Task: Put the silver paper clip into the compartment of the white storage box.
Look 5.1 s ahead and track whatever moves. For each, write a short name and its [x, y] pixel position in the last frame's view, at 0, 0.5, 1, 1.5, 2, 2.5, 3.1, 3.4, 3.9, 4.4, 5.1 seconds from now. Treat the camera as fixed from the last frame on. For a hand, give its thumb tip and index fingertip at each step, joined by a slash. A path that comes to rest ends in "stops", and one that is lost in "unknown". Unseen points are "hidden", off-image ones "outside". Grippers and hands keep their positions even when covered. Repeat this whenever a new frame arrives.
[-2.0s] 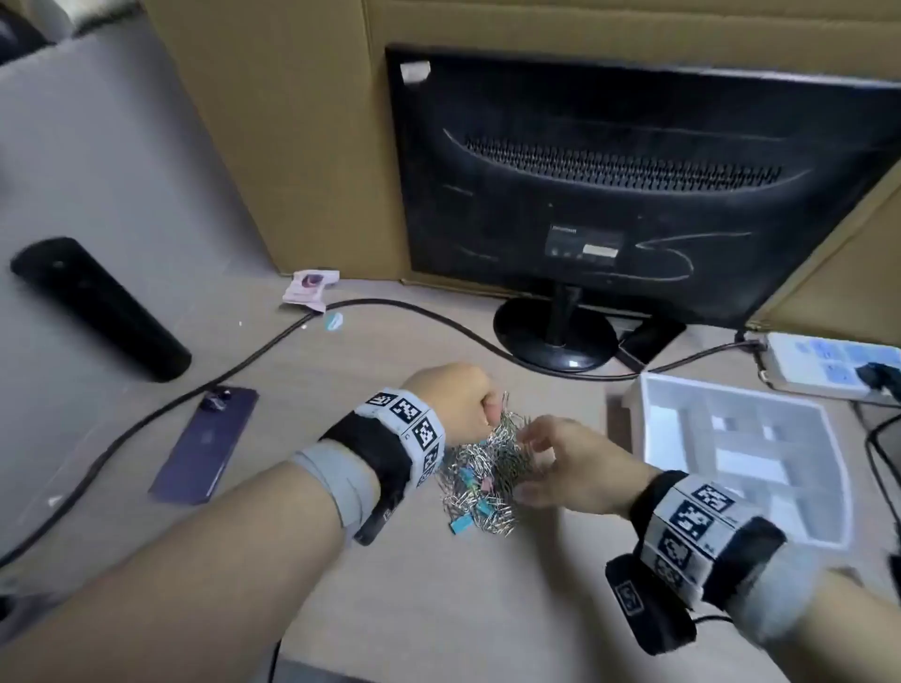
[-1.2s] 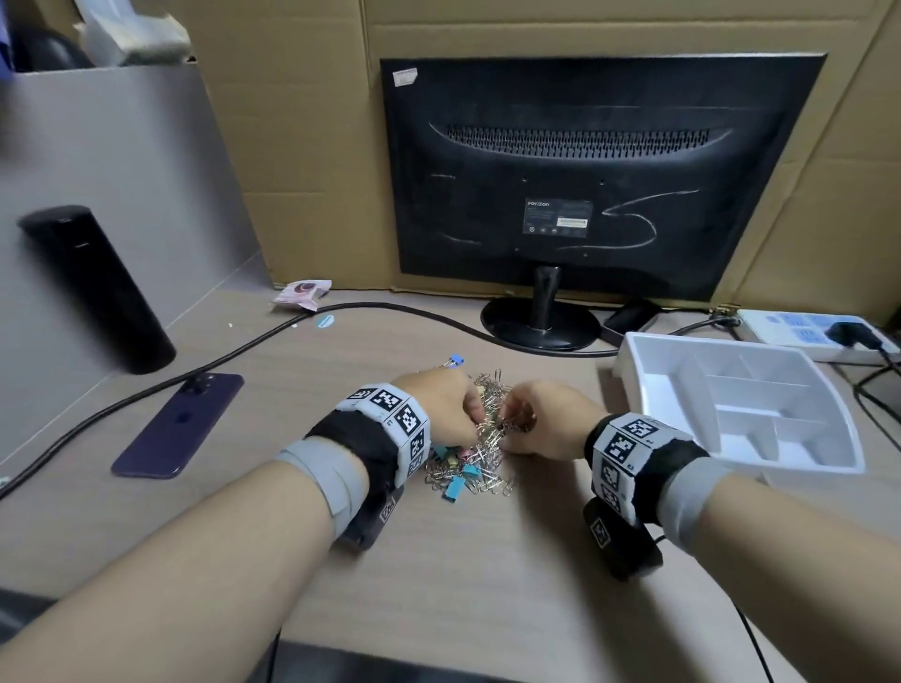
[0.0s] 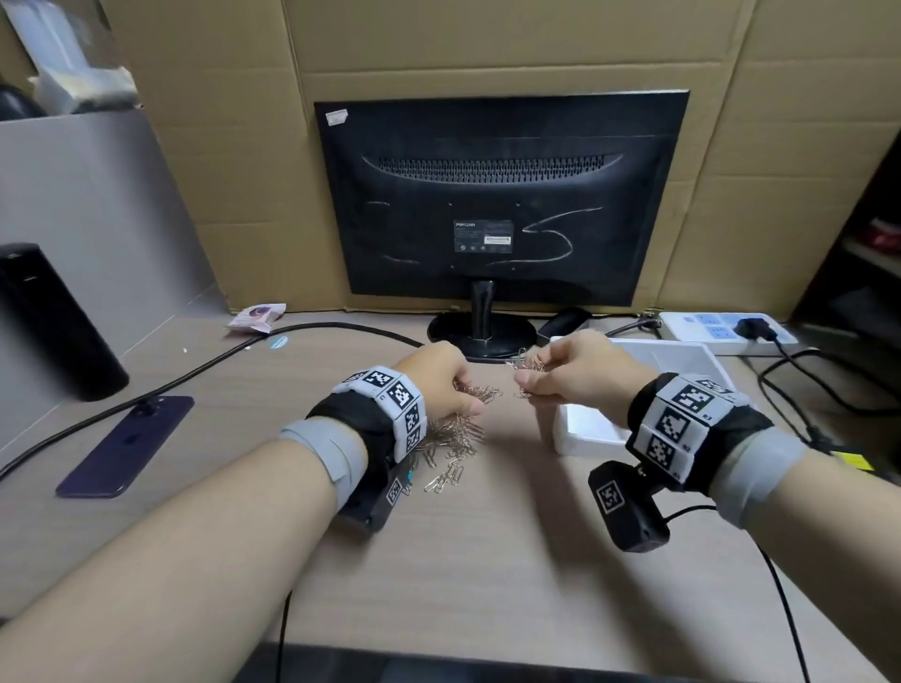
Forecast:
pile of silver paper clips and colored binder clips: [445, 453] [445, 453] [445, 453] [445, 453] [445, 453] [445, 453] [415, 437] [409, 438] [389, 436] [410, 435] [420, 440]
bunch of silver paper clips: [525, 366] [600, 365] [582, 412] stops
bunch of silver paper clips: [479, 393] [533, 362] [566, 356] [610, 385] hidden hidden hidden hidden hidden hidden hidden
left hand: [483, 407]/[456, 395] [544, 373]/[525, 375] [573, 371]/[559, 369] [615, 400]/[609, 387] [600, 398]/[608, 386] [466, 363]/[473, 363] [407, 471]/[400, 442] [409, 464]/[400, 451] [356, 421]/[356, 415] [410, 458]/[411, 417] [427, 478]/[421, 418]
right hand: [514, 379]/[524, 386] [592, 369]/[602, 383] [584, 406]/[589, 395] [666, 375]/[659, 372] [660, 370]/[651, 367] [531, 379]/[521, 369] [436, 475]/[434, 397] [425, 460]/[433, 423] [428, 447]/[428, 438] [420, 475]/[429, 418] [440, 430]/[451, 425]

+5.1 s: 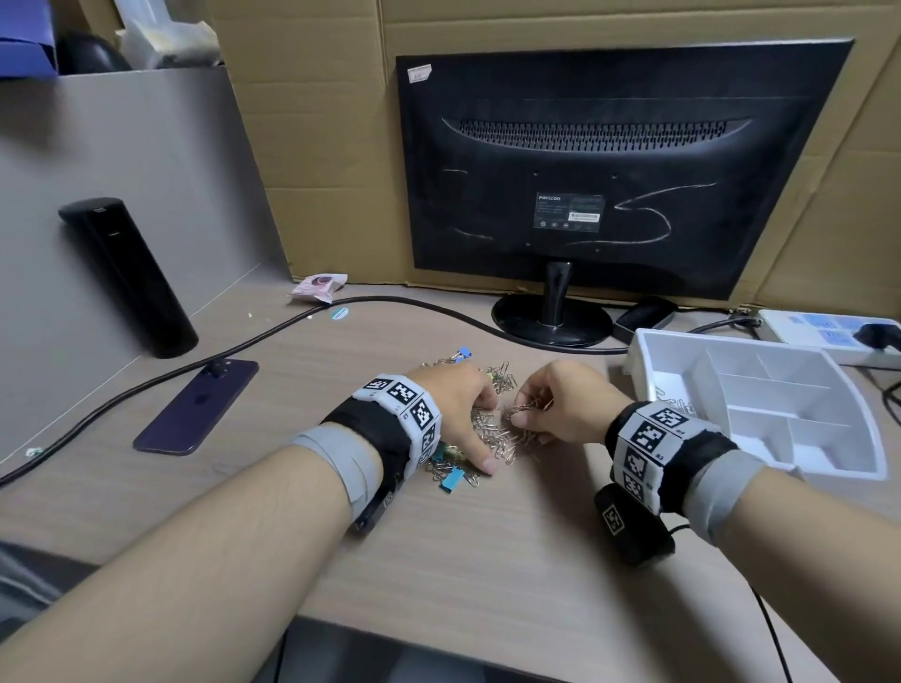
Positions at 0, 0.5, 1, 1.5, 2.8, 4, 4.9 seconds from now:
pile of silver paper clips and colored binder clips: [490, 430] [509, 444] [511, 445] [454, 404] stops
bunch of silver paper clips: [524, 408] [540, 395] [534, 394] [677, 353] [689, 425] hidden hidden
left hand: [498, 471]/[488, 405] [501, 448]/[503, 420] [503, 442]/[502, 438] [607, 387]/[604, 384] [697, 394]/[698, 388] [463, 397]/[460, 400] [517, 403]/[528, 403]
right hand: [510, 420]/[522, 416] [530, 406]/[549, 408] [528, 406]/[540, 409] [663, 356]/[683, 371] [764, 358]/[748, 360] [507, 473]/[518, 420] [567, 404]/[568, 403]

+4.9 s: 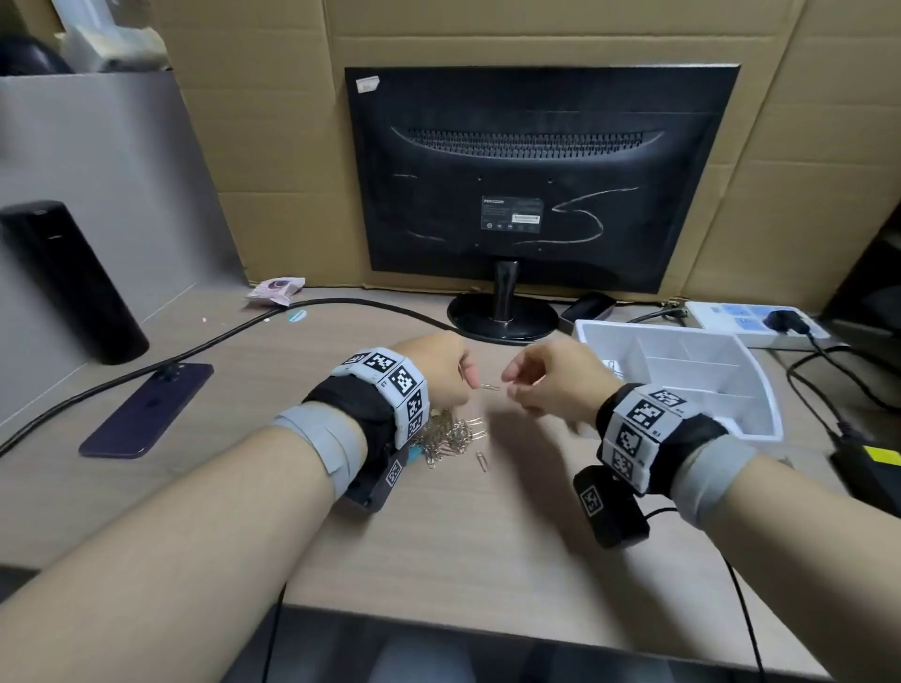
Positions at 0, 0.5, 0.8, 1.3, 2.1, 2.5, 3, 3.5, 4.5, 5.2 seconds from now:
pile of silver paper clips and colored binder clips: [446, 438] [446, 438] [446, 438] [446, 438] [412, 405] [400, 404] [414, 416] [422, 412] [401, 407] [384, 404]
small bunch of silver paper clips: [494, 386] [616, 392] [614, 389] hidden hidden hidden hidden hidden hidden hidden
left hand: [465, 389]/[475, 390] [548, 378]/[568, 385] [531, 376]/[552, 382] [375, 385]/[390, 366] [406, 455]/[398, 425] [352, 414]/[371, 426] [409, 404]/[398, 399] [406, 414]/[404, 408] [401, 395]/[404, 383] [333, 380]/[324, 390]
right hand: [512, 389]/[512, 387] [635, 412]/[628, 406] [625, 391]/[627, 385] [434, 409]/[446, 403] [435, 450]/[439, 428] [420, 443]/[419, 428] [426, 417]/[429, 407] [470, 385]/[470, 376] [435, 388]/[441, 378] [432, 381]/[441, 386]

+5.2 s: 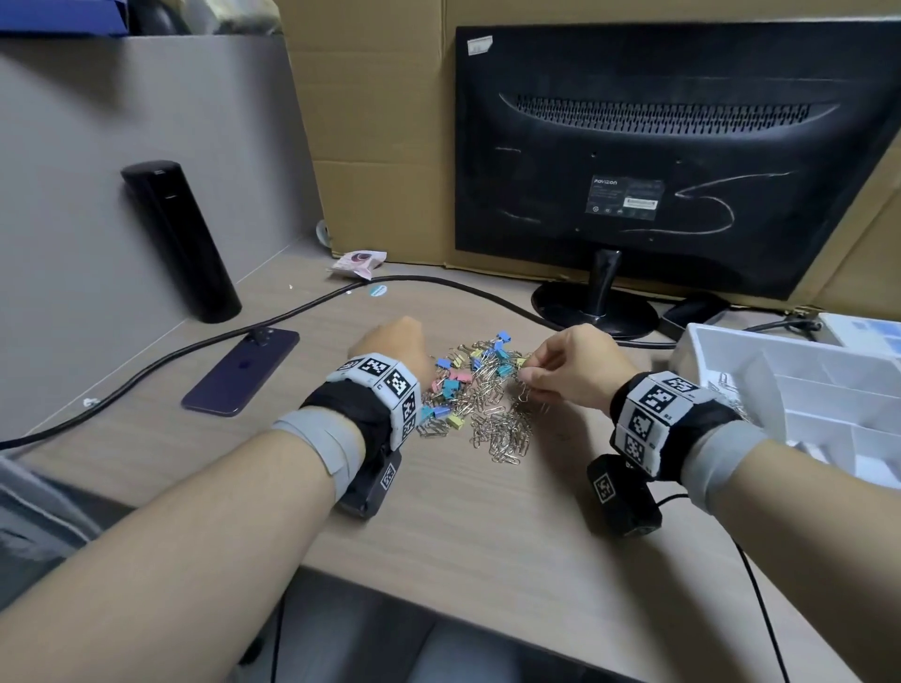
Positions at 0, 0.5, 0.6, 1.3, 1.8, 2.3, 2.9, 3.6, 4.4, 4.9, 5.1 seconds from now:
pile of silver paper clips and colored binder clips: [483, 399] [483, 399] [483, 399] [498, 402] [481, 397] [508, 390] [520, 391] [457, 380] stops
bunch of silver paper clips: hidden hidden hidden hidden hidden [524, 408] [535, 397] [608, 364] [744, 389] [748, 417] hidden
small bunch of silver paper clips: hidden hidden hidden hidden hidden hidden hidden [560, 383] [726, 351] [761, 376] [773, 415]
left hand: [417, 362]/[410, 372] [457, 365]/[462, 354] [485, 373]/[498, 362] [489, 452]/[478, 381] [485, 450]/[464, 376] [493, 443]/[496, 415] [499, 428]/[498, 420] [554, 380]/[549, 375] [713, 359]/[713, 355] [758, 376]/[754, 373] [770, 411]/[772, 408]
right hand: [521, 375]/[531, 381] [587, 367]/[584, 373] [591, 368]/[586, 375] [508, 464]/[502, 380] [493, 438]/[481, 400] [525, 421]/[528, 413] [528, 412]/[534, 410] [598, 368]/[605, 371] [731, 389]/[739, 389] [818, 361]/[800, 356] [859, 364]/[839, 356]

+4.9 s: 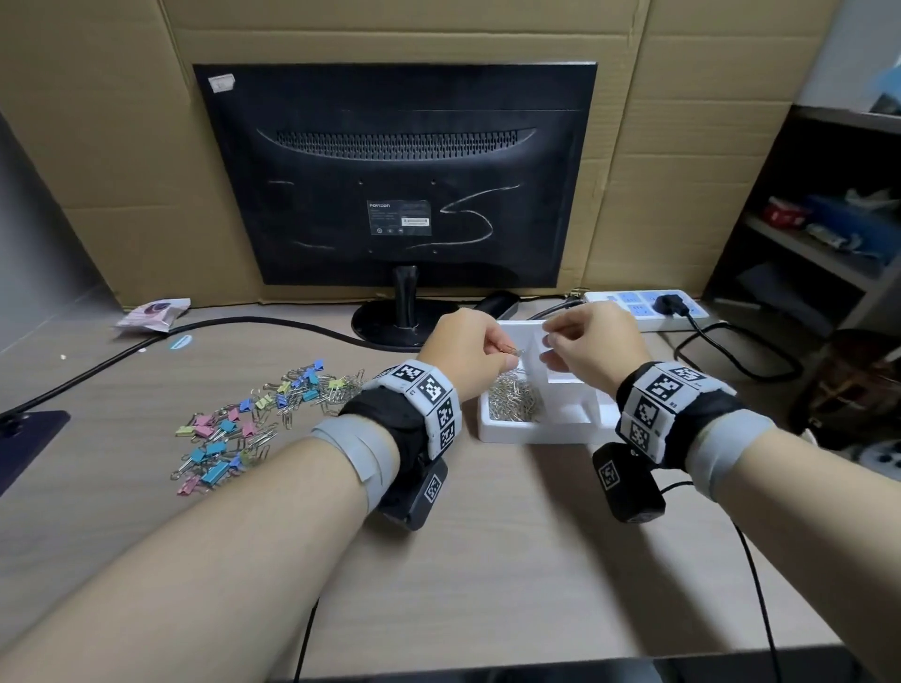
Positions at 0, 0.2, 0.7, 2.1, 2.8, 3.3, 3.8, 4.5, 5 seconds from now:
pile of silver paper clips and colored binder clips: [253, 423] [253, 423] [253, 423] [241, 435] [200, 454] [202, 448] [265, 409] [267, 439] [257, 433]
small bunch of silver paper clips: [512, 360] [532, 390] [512, 394] hidden hidden hidden hidden hidden hidden
left hand: [513, 360]/[509, 358] [532, 386]/[532, 384] [487, 366]/[494, 366] [229, 490]/[214, 470] [152, 483]/[145, 475] [204, 486]/[183, 496] [83, 478]/[59, 501] [245, 490]/[244, 442] [265, 491]/[251, 417]
right hand: [559, 338]/[546, 336] [581, 335]/[568, 331] [530, 326]/[517, 324] [239, 469]/[241, 459] [215, 470]/[215, 463] [224, 456]/[227, 452] [108, 501]/[124, 490] [326, 460]/[347, 442] [247, 495]/[278, 412]

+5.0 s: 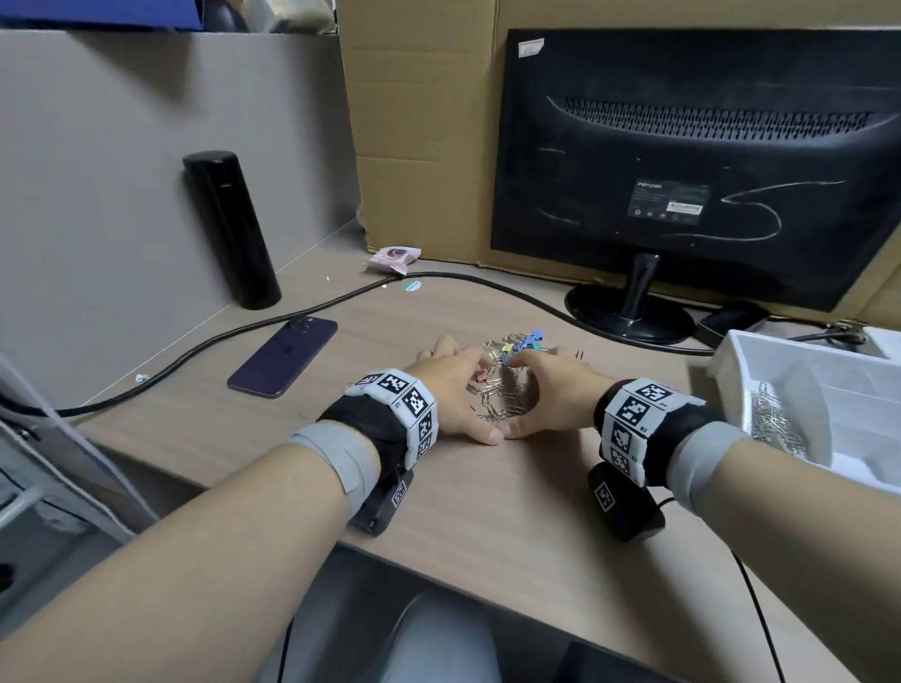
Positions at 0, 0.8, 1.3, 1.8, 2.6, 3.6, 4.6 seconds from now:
pile of silver paper clips and colored binder clips: [504, 383] [501, 379] [516, 364] stops
bunch of silver paper clips: hidden [502, 409] [536, 410] [540, 403] [679, 352] [781, 394] [803, 422]
left hand: [501, 438]/[486, 366] [504, 449]/[498, 400] [505, 434]/[510, 423] [502, 435]/[505, 426] [616, 388]/[619, 383] [771, 376]/[781, 371] [798, 369]/[794, 374]
right hand: [493, 436]/[506, 368] [513, 426]/[514, 420] [543, 417]/[543, 414] [547, 409]/[547, 405] [678, 346]/[682, 351] [812, 365]/[784, 356] [854, 331]/[823, 323]

